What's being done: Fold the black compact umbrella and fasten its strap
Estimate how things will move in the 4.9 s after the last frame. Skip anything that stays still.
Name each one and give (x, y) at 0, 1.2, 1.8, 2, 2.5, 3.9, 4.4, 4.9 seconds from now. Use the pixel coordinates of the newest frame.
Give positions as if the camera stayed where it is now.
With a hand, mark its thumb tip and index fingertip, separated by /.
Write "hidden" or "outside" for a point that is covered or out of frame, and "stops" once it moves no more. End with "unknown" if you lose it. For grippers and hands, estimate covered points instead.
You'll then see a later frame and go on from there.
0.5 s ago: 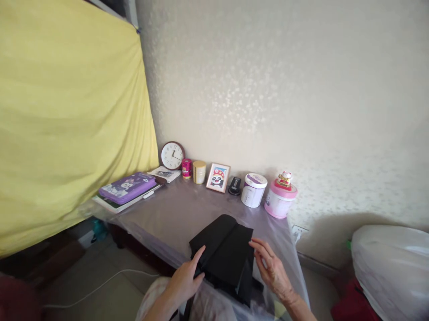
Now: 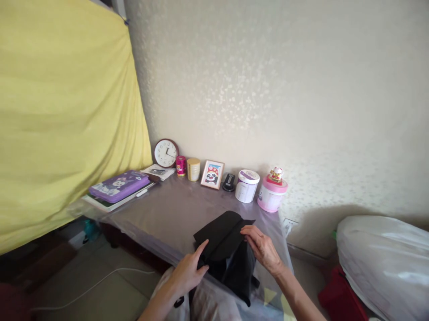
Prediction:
black compact umbrella: (225, 251) (226, 250) (227, 250) (226, 249) (228, 247) (229, 243) (227, 242) (230, 243)
left hand: (205, 266)/(206, 241) (206, 275)/(216, 245) (207, 276)/(212, 242) (208, 275)/(209, 243) (210, 265)/(209, 239) (208, 258)/(212, 233) (207, 256)/(207, 229) (207, 259)/(217, 232)
right hand: (248, 236)/(240, 235) (219, 221)/(216, 221) (227, 221)/(224, 220) (229, 216)/(226, 215) (243, 213)/(240, 213) (235, 214)/(230, 213) (221, 214)/(219, 216) (223, 222)/(219, 220)

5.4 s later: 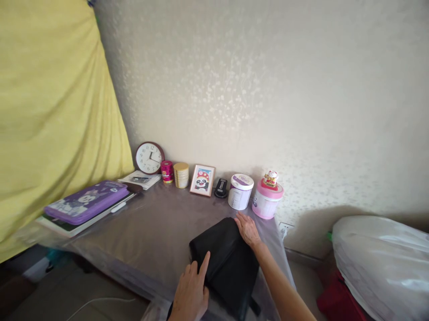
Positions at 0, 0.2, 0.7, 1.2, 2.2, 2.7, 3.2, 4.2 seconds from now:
left hand: (197, 288)/(208, 252) (198, 287)/(207, 253) (199, 286)/(206, 252) (199, 283)/(204, 251) (199, 284)/(205, 256) (196, 285)/(195, 251) (200, 289)/(212, 253) (193, 285)/(210, 252)
right hand: (235, 219)/(232, 216) (219, 238)/(215, 235) (246, 227)/(241, 225) (261, 283)/(248, 273) (218, 225)/(212, 223) (211, 228)/(209, 230) (210, 234)/(206, 232) (219, 229)/(216, 231)

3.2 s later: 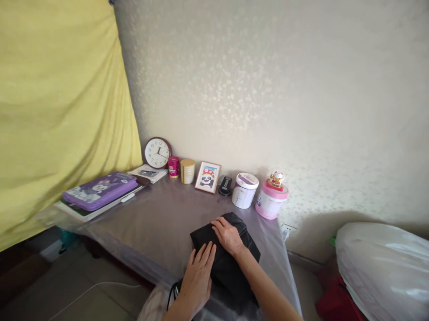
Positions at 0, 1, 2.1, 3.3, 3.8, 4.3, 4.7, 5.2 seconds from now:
left hand: (203, 279)/(215, 247) (197, 275)/(213, 246) (199, 272)/(210, 242) (197, 280)/(211, 247) (197, 277)/(208, 246) (197, 276)/(205, 248) stops
right hand: (215, 229)/(211, 227) (222, 225)/(220, 227) (239, 239)/(231, 234) (213, 225)/(211, 226) (224, 228)/(220, 227) (212, 237)/(211, 239) (248, 229)/(243, 227) (250, 274)/(239, 266)

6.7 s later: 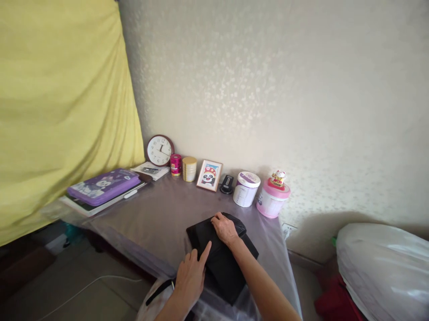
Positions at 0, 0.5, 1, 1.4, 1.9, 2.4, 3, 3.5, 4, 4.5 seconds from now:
left hand: (198, 267)/(210, 242) (197, 266)/(206, 241) (198, 266)/(204, 243) (199, 263)/(202, 241) (200, 262)/(202, 241) (203, 269)/(208, 249) (200, 274)/(198, 244) (198, 281)/(210, 246) stops
right hand: (213, 221)/(212, 222) (223, 223)/(222, 224) (218, 226)/(217, 230) (257, 244)/(249, 239) (248, 265)/(238, 259) (228, 222)/(222, 217) (210, 222)/(210, 223) (211, 224)/(210, 226) (207, 238)/(207, 240) (225, 222)/(224, 225)

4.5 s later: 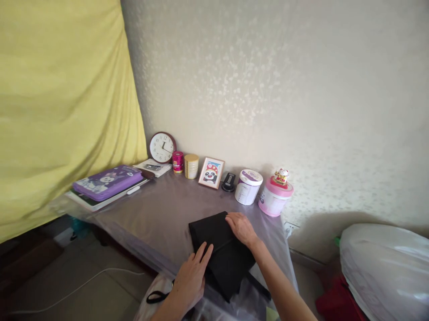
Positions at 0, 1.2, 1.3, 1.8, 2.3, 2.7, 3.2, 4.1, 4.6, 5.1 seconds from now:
black compact umbrella: (223, 251) (222, 246) (222, 246) (223, 253) (222, 252) (221, 253) (220, 251) (221, 251) (220, 248) (218, 239)
left hand: (196, 278)/(211, 245) (197, 275)/(209, 243) (197, 275)/(209, 243) (197, 273)/(206, 245) (197, 271)/(203, 237) (195, 273)/(208, 243) (197, 272)/(206, 242) (197, 273)/(201, 242) (197, 268)/(201, 248) (198, 268)/(202, 250)
right hand: (226, 219)/(224, 222) (247, 257)/(239, 254) (244, 248)/(237, 245) (222, 217)/(218, 215) (213, 217)/(211, 218) (212, 219)/(211, 220) (223, 224)/(222, 227) (208, 235)/(209, 236) (255, 248)/(245, 242) (242, 248)/(235, 245)

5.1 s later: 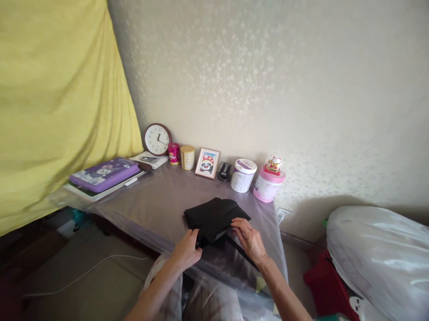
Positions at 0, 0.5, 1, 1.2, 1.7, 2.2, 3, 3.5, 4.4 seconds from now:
black compact umbrella: (214, 222) (212, 230) (211, 231) (210, 230) (210, 229) (219, 227) (221, 237) stops
left hand: (196, 247)/(200, 233) (195, 250)/(199, 241) (196, 254)/(196, 224) (196, 256)/(203, 229) (195, 253)/(200, 228) (193, 247)/(197, 222) (195, 255)/(200, 228) (195, 259)/(202, 230) (194, 259)/(202, 231)
right hand: (236, 228)/(230, 226) (212, 204)/(208, 205) (207, 210)/(205, 210) (206, 210)/(205, 211) (220, 208)/(218, 210) (250, 206)/(244, 207) (249, 215)/(245, 214) (230, 204)/(229, 209) (226, 202)/(226, 204)

